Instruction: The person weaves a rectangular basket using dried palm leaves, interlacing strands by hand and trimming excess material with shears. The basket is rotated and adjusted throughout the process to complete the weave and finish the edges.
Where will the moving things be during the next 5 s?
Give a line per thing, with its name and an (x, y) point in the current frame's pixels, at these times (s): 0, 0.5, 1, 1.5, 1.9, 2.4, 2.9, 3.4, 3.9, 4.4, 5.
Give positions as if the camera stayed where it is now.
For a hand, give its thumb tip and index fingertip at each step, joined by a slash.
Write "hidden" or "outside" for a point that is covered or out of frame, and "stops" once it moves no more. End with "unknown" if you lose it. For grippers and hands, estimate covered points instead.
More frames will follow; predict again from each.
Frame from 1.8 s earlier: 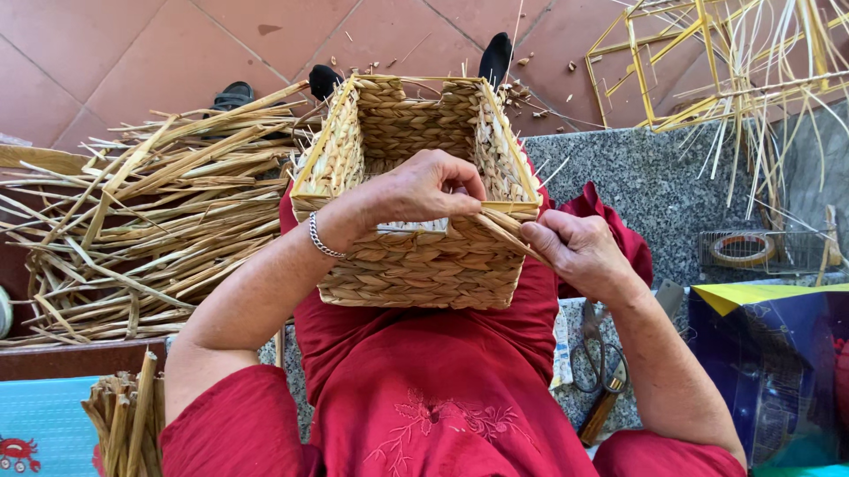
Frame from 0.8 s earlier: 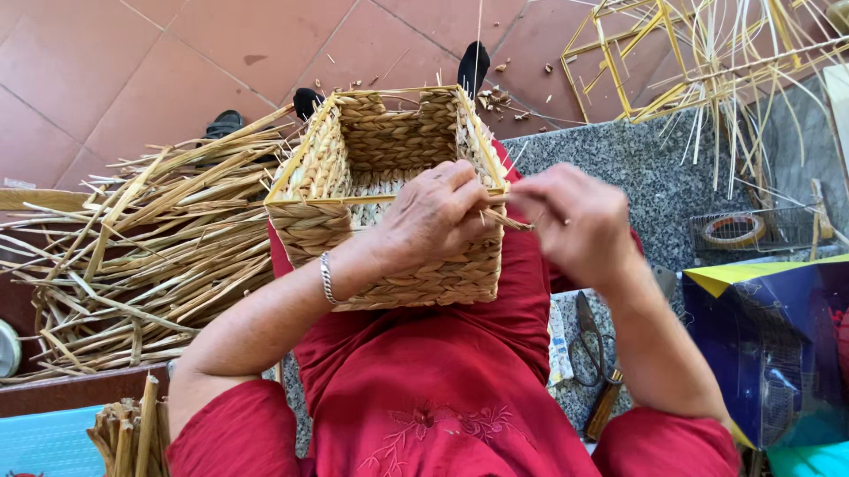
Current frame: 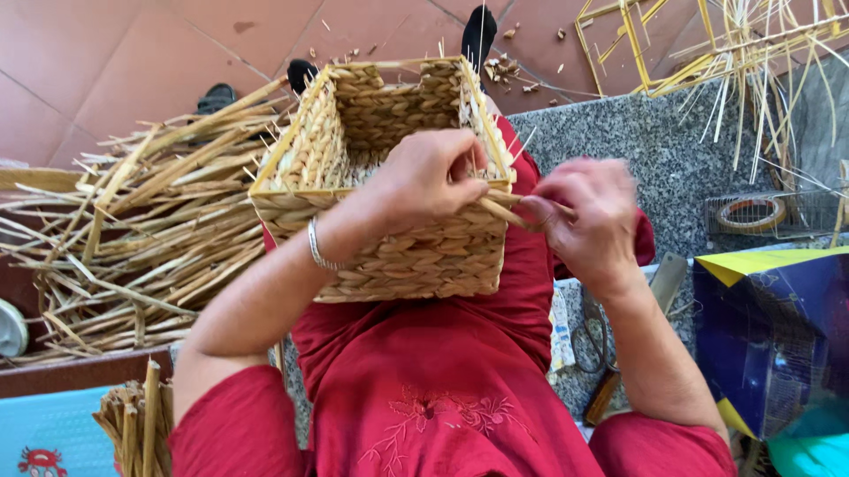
dried palm leaf weaving strands: (507, 207) (522, 204) (557, 207) (544, 208) (541, 221) (485, 163) (480, 200) (493, 222) (478, 237) (476, 232) (473, 239)
left hand: (481, 186)/(476, 166) (482, 172)/(477, 175) (484, 184)/(483, 182) (483, 192)/(480, 188) (486, 197)/(474, 192) (482, 206)/(484, 196) (469, 201)/(491, 197) (475, 200)/(474, 199) (475, 199)/(471, 196) (481, 199)/(478, 202) (478, 206)/(466, 207)
right hand: (530, 203)/(545, 199) (562, 254)/(571, 242) (593, 229)/(609, 214) (602, 196)/(605, 192) (574, 229)/(569, 239) (490, 199)/(486, 194) (494, 210)/(486, 210) (514, 195)/(511, 179) (500, 199)/(501, 188) (499, 205)/(496, 187) (496, 217)/(496, 198)

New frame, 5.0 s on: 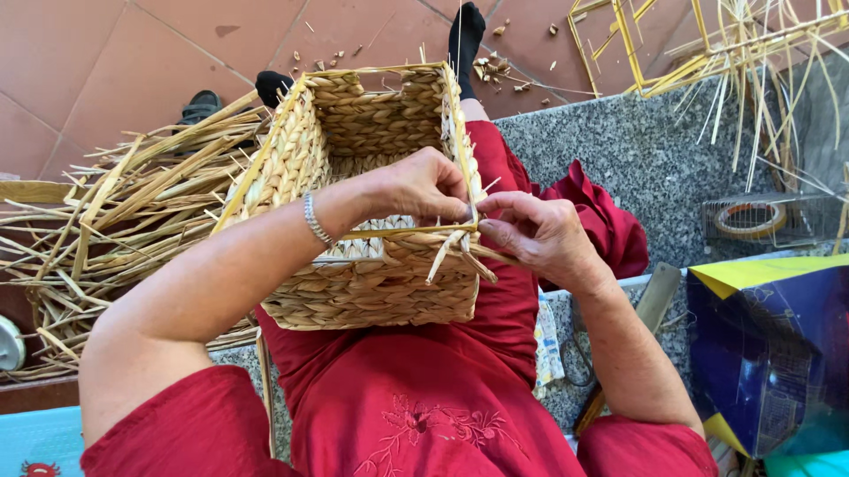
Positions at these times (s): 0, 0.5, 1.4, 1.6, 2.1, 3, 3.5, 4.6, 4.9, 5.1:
rectangular woven basket: (358, 196) (355, 188) (366, 188) (365, 185) (376, 183) (366, 184) (308, 167) (388, 186) (398, 180) (414, 157)
dried palm leaf weaving strands: (462, 249) (453, 247) (482, 214) (484, 203) (533, 199) (522, 207) (342, 155) (289, 236) (306, 224) (297, 199)
left hand: (466, 215)/(454, 215) (462, 228)/(457, 220) (464, 244)/(473, 195) (467, 244)/(479, 186) (474, 201)/(480, 192) (486, 170)/(472, 179) (287, 98)/(285, 112) (226, 190)/(238, 211) (217, 201)/(231, 193) (238, 212)/(238, 197)
right hand: (484, 226)/(484, 206) (479, 215)/(476, 195) (514, 173)/(519, 177) (523, 159)/(528, 161) (623, 160)/(622, 163) (528, 218)/(521, 222) (534, 177)/(533, 182) (486, 153)/(504, 115) (489, 140)/(519, 98) (494, 128)/(526, 88)

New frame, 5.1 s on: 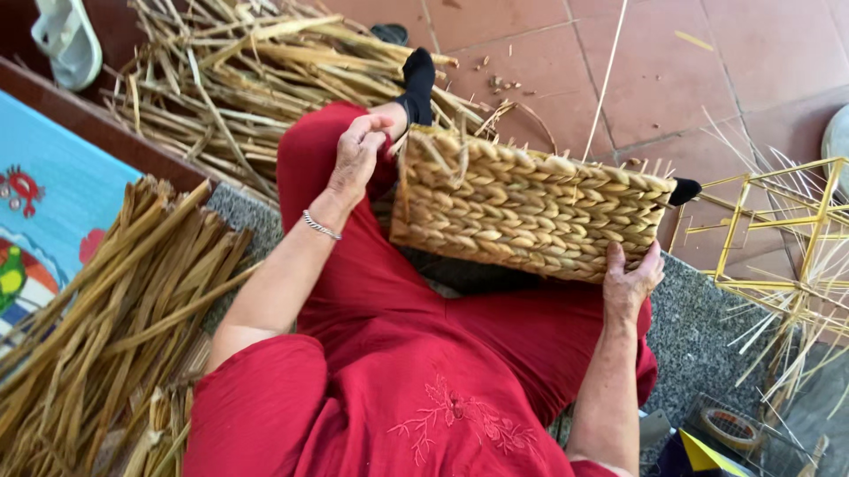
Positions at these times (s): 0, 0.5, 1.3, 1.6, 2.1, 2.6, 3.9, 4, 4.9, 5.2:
rectangular woven basket: (528, 208) (539, 198) (537, 200) (533, 205) (535, 200) (535, 196) (544, 207) stops
dried palm leaf weaving strands: (431, 162) (442, 153) (458, 104) (452, 108) (471, 108) (472, 115) (486, 152) (484, 156) (498, 158) (503, 167)
left hand: (383, 132)/(392, 121) (446, 132)/(441, 124) (450, 120)/(452, 115) (451, 113)/(443, 112) (461, 119)/(458, 114) (460, 126)/(453, 120) (470, 134)/(479, 134) (465, 150)/(475, 144) (484, 160)/(477, 150) (477, 148)/(473, 135)
right hand: (609, 242)/(654, 235) (626, 236)/(669, 227) (484, 155)/(481, 147) (462, 128)/(435, 108) (475, 103)/(456, 70) (474, 114)/(474, 115) (489, 140)/(499, 144) (485, 135)/(496, 138) (493, 127)/(503, 132) (498, 147)/(521, 159)

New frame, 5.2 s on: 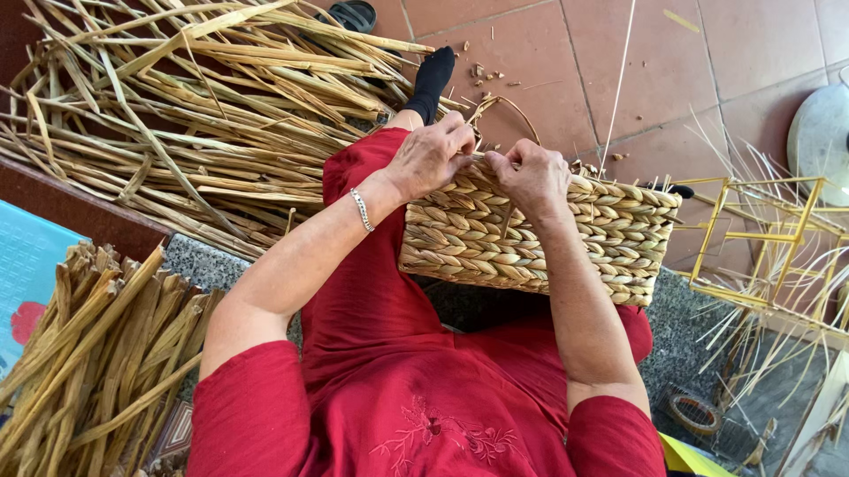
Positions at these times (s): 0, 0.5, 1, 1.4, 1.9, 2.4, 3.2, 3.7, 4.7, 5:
dried palm leaf weaving strands: (491, 172) (495, 185) (494, 177) (501, 180) (492, 186) (503, 159) (515, 177) (506, 168) stops
left hand: (468, 159)/(465, 146) (471, 147)/(466, 135) (471, 149)/(477, 154) (477, 161)/(482, 155) (479, 161)/(480, 161) (475, 165)/(485, 163) (491, 168)/(487, 161) (488, 161)/(488, 159) (494, 171)/(499, 171) (489, 172)/(494, 170)
right hand: (489, 155)/(512, 168) (496, 181)/(506, 192) (502, 177)/(504, 181) (516, 167)/(531, 157) (514, 210)/(513, 195) (512, 148)/(522, 144) (530, 192)/(533, 180) (515, 173)/(519, 174) (511, 178)/(508, 173) (518, 173)/(523, 168)

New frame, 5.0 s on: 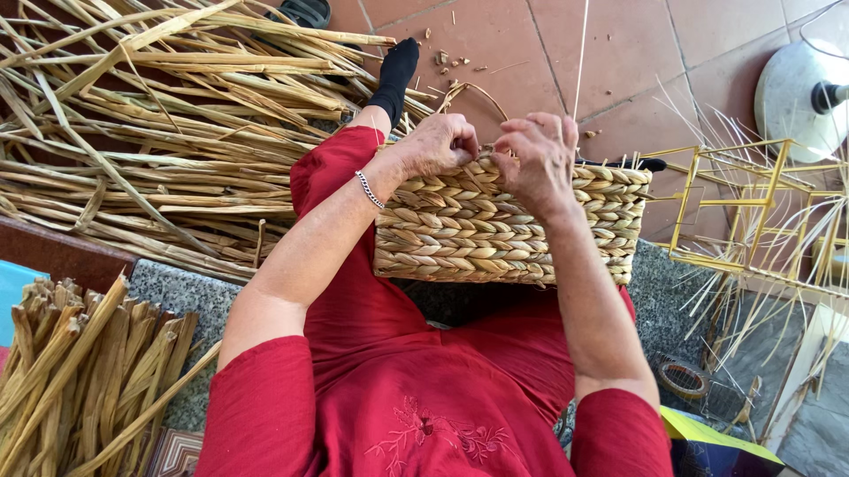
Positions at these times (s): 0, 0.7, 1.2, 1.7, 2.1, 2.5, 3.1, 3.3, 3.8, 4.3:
dried palm leaf weaving strands: (487, 152) (482, 174) (484, 165) (486, 158) (486, 151) (495, 154) (485, 159) (485, 168) (481, 167) (495, 186)
left hand: (467, 158)/(472, 155) (476, 150)/(472, 143) (472, 151)/(474, 146) (474, 141)/(476, 138) (480, 140)/(476, 134) (480, 147)/(488, 144) (470, 150)/(480, 142) (466, 150)/(478, 145) (463, 140)/(464, 135) (450, 130)/(456, 119)
right hand: (495, 156)/(500, 150) (493, 174)/(503, 178) (481, 184)/(499, 169) (502, 139)/(506, 138) (495, 156)/(494, 145) (507, 158)/(509, 140) (506, 152)/(511, 157) (513, 154)/(519, 158) (492, 157)/(491, 154) (511, 170)/(510, 152)

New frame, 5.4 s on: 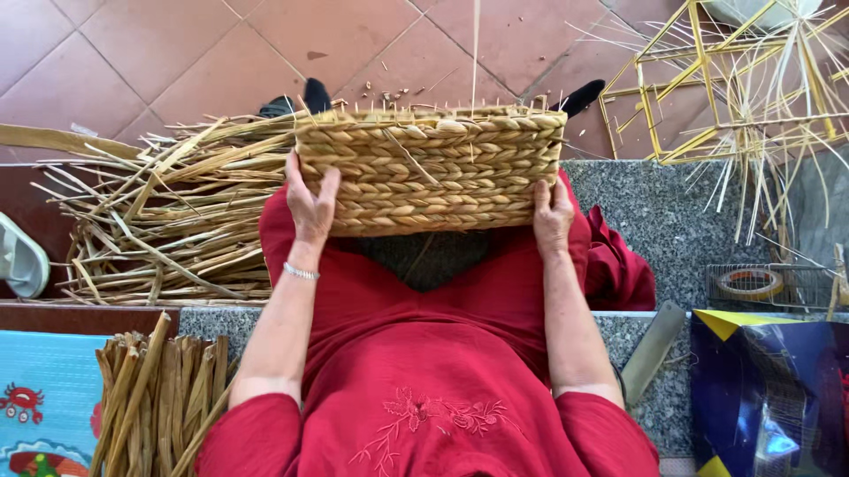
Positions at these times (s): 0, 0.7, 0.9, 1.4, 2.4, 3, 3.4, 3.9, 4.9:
rectangular woven basket: (430, 172) (419, 168) (417, 168) (412, 166) (401, 169) (401, 171) (397, 171) (393, 177) (438, 128)
long thin bamboo stick: (475, 60) (475, 60) (475, 60) (475, 60) (421, 60) (243, 83) (184, 155) (202, 173) outside
left hand: (331, 173)/(297, 150) (326, 181)/(283, 159) (303, 174)/(276, 154) (442, 122)/(432, 111) (421, 55)/(423, 64) (240, 120)/(253, 125) (203, 209)/(207, 207) (209, 251)/(211, 246) (343, 85)/(316, 65)
right hand: (541, 178)/(546, 167) (524, 193)/(543, 174) (523, 194)/(542, 175) (518, 195)/(538, 175) (454, 164)/(443, 137) (448, 166)/(435, 143) (446, 166)/(438, 146) (466, 134)/(474, 104) (534, 196)/(556, 181)

